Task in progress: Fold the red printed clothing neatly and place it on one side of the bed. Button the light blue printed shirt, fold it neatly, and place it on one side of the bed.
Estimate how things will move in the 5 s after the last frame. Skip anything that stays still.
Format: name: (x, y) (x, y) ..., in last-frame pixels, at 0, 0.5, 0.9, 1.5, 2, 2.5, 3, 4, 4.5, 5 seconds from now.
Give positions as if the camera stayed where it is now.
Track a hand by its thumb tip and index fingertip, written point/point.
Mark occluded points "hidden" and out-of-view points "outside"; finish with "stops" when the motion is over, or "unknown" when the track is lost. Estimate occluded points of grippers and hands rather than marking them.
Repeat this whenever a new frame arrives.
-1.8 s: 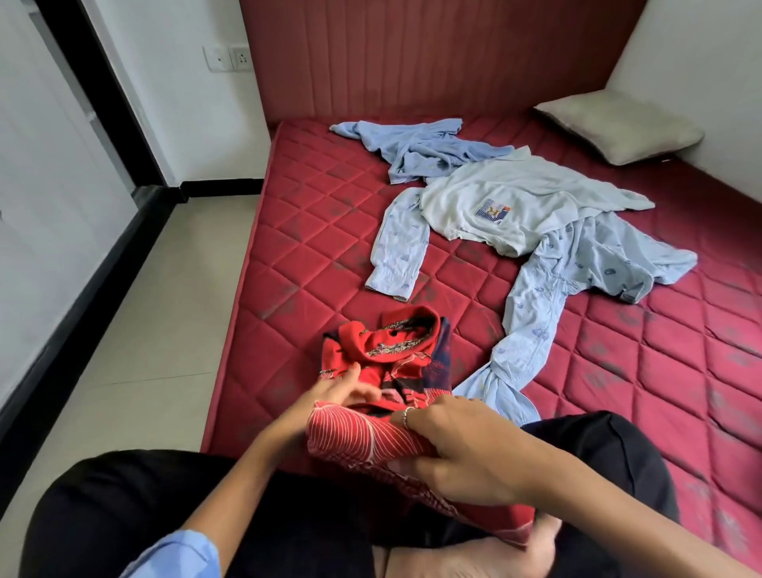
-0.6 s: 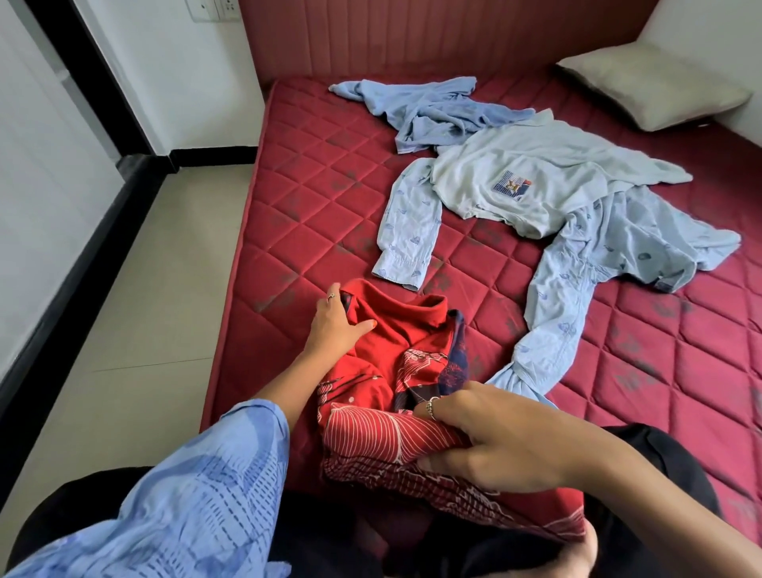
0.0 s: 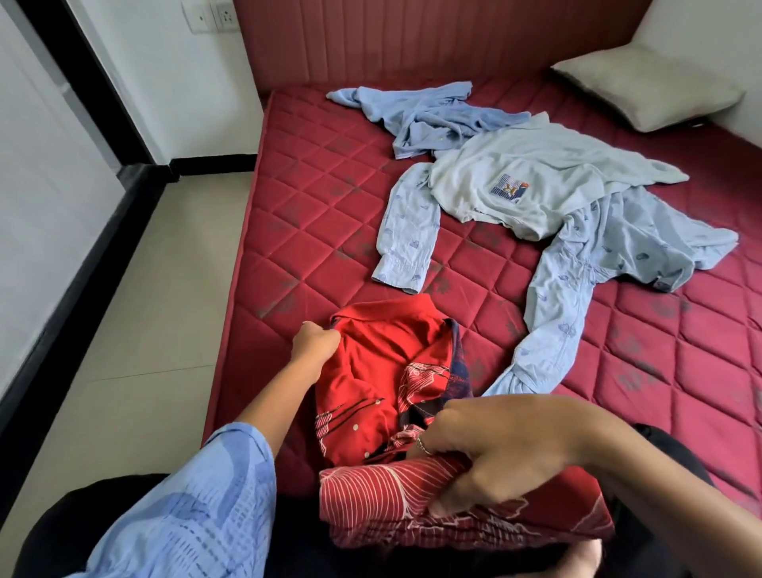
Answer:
red printed shirt: (405, 423) (398, 385) (394, 377) (468, 317) outside outside hidden hidden hidden hidden
left hand: (334, 338)/(322, 339) (315, 342)/(323, 357) (355, 420)/(344, 427) (332, 345)/(337, 349) (484, 329)/(486, 329) outside outside outside (537, 348)/(546, 365) (480, 332)/(488, 339)
right hand: (421, 502)/(423, 483) (393, 295)/(390, 284) (411, 488)/(391, 403) (487, 287)/(493, 295) outside outside unknown

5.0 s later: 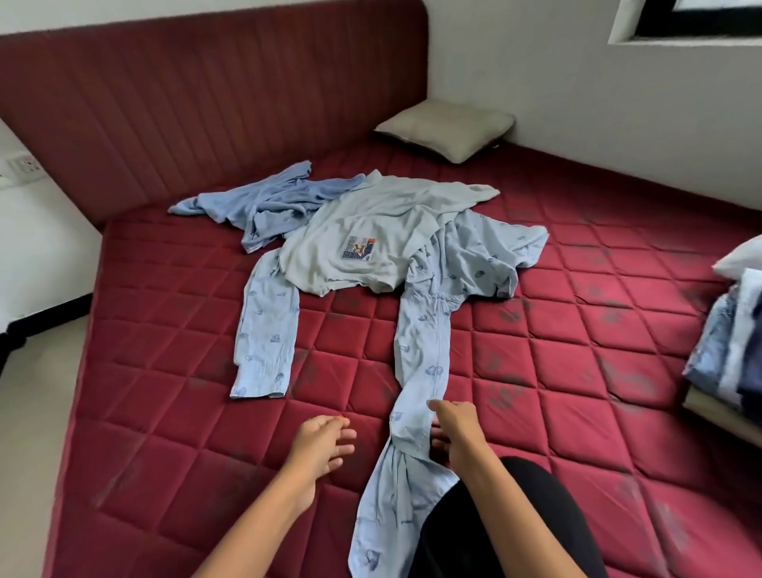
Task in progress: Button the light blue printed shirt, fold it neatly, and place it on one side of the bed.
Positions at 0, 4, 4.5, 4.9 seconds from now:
light blue leaf-print shirt: (446, 265) hidden hidden (341, 348)

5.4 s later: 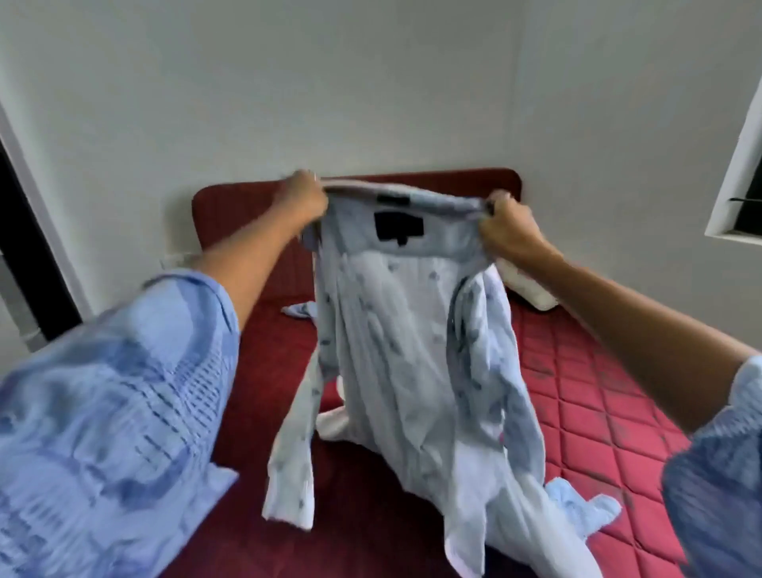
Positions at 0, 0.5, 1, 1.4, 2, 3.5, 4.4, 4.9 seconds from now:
light blue leaf-print shirt: (411, 346) (360, 227) (251, 298) (221, 313) (276, 260) (235, 441) outside outside
left hand: (307, 193)/(307, 188) outside outside outside outside (173, 248)/(126, 282) (279, 486)/(253, 503) (301, 510)/(298, 514)
right hand: (484, 217)/(486, 212) outside outside outside outside (287, 243)/(297, 277) (345, 482)/(356, 489) (324, 524)/(342, 524)

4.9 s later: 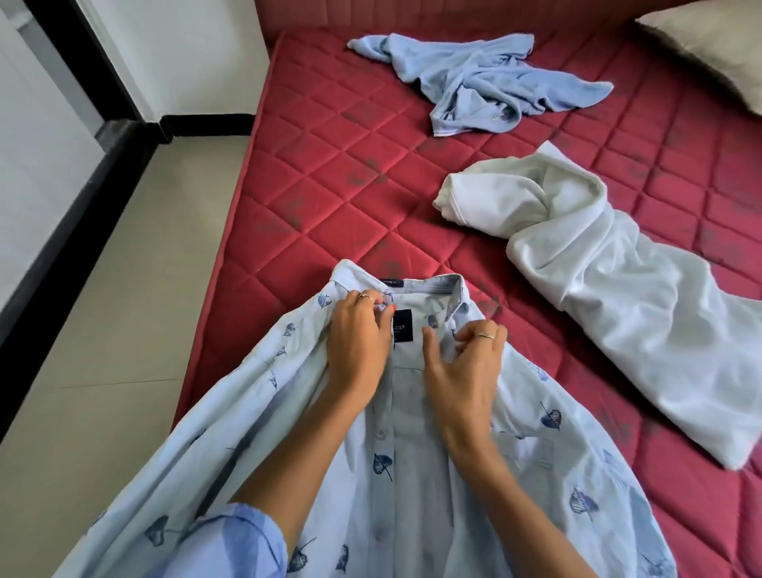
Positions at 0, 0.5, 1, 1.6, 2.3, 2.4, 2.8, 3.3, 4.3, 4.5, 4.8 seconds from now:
light blue leaf-print shirt: (405, 459) (408, 459) (409, 453) (388, 432) (384, 408) (382, 405) (383, 400) (382, 395) stops
left hand: (388, 303)/(382, 306) (391, 301)/(384, 304) (385, 303)/(386, 303) (381, 306)/(386, 304) (379, 297)/(386, 296) (378, 298)/(385, 297) (376, 296)/(382, 292) (393, 297)/(388, 302) (387, 297)/(373, 297) (388, 297)/(368, 295) (382, 298)/(363, 299)
right hand: (428, 329)/(455, 336) (446, 317)/(438, 323) (465, 298)/(464, 309) (395, 306)/(394, 310) (396, 297)/(393, 291) (394, 298)/(389, 294) (396, 296)/(387, 298) (387, 301)/(382, 301) unknown

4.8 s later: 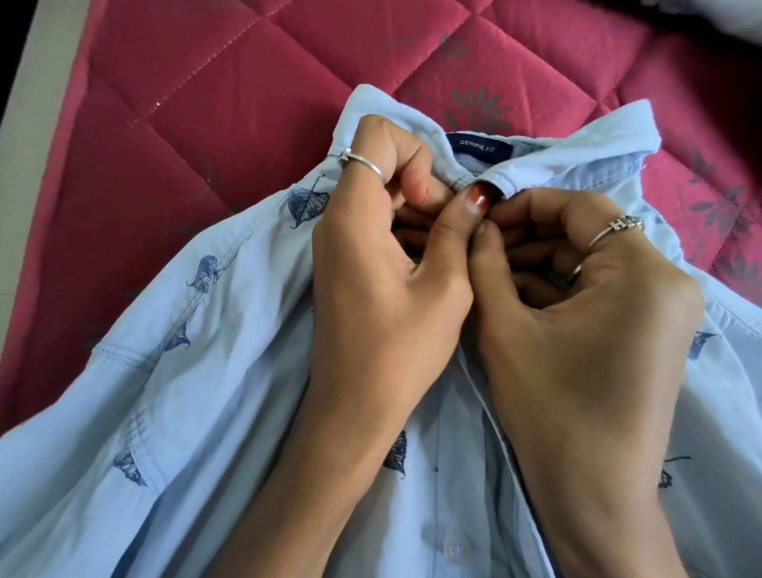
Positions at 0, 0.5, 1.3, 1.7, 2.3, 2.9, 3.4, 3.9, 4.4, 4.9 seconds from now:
light blue leaf-print shirt: (452, 471) (450, 471) (459, 506) (459, 560) (452, 561) (452, 556) (451, 562) (450, 561) (449, 553) outside
left hand: (467, 190)/(423, 192) (470, 188)/(430, 195) (471, 190)/(427, 212) (472, 196)/(450, 206) (470, 195)/(480, 225) (460, 215)/(466, 242) (439, 207)/(452, 242) (439, 207)/(453, 232) (457, 209)/(465, 234) (441, 212)/(482, 199)
right hand: (482, 215)/(481, 210) (480, 214)/(477, 208) (507, 199)/(490, 228) (491, 215)/(483, 212) (507, 224)/(504, 240) (502, 225)/(488, 235) (488, 228)/(489, 238) (482, 217)/(480, 244) (503, 218)/(484, 219) (484, 172)/(473, 179)

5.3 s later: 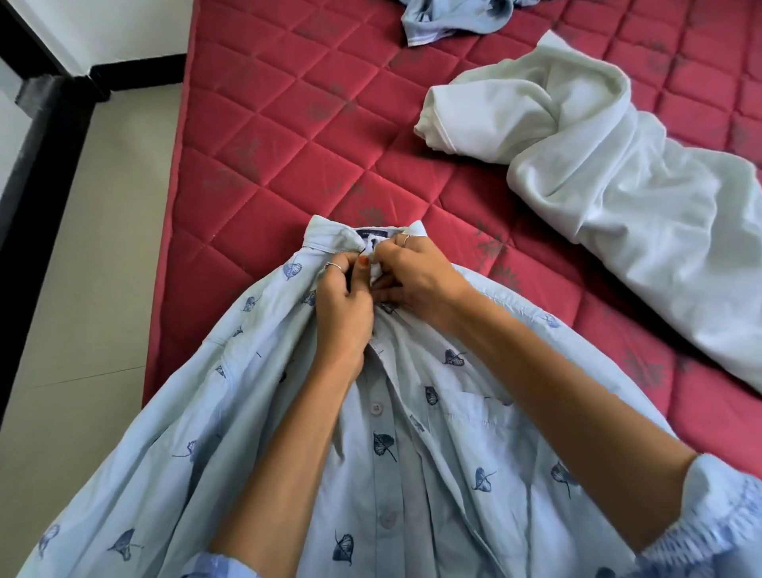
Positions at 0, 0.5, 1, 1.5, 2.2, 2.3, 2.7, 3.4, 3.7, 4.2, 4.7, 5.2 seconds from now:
light blue leaf-print shirt: (387, 435) (386, 438) (387, 440) (387, 441) (390, 441) (389, 442) (393, 445) (397, 440) (397, 439) (399, 437) (408, 436) (407, 436)
left hand: (364, 254)/(378, 263) (367, 270)/(377, 264) (355, 340)/(361, 322) (374, 350)/(374, 320) (380, 328)/(371, 319) (378, 326)/(372, 324) (365, 329)/(375, 320) (387, 321)/(398, 306) (387, 317)/(405, 309) (388, 333)/(396, 325) (414, 314)/(415, 327) (392, 320)/(377, 323)
right hand: (370, 256)/(372, 261) (377, 329)/(395, 297) (392, 351)/(404, 340) (388, 355)/(395, 331) (406, 330)/(404, 332) (408, 330)/(406, 327) (381, 332)/(390, 335) (399, 319)/(391, 323) (405, 328)/(395, 332) (409, 332)/(402, 338) (415, 334)/(411, 342) (416, 331)/(412, 341)

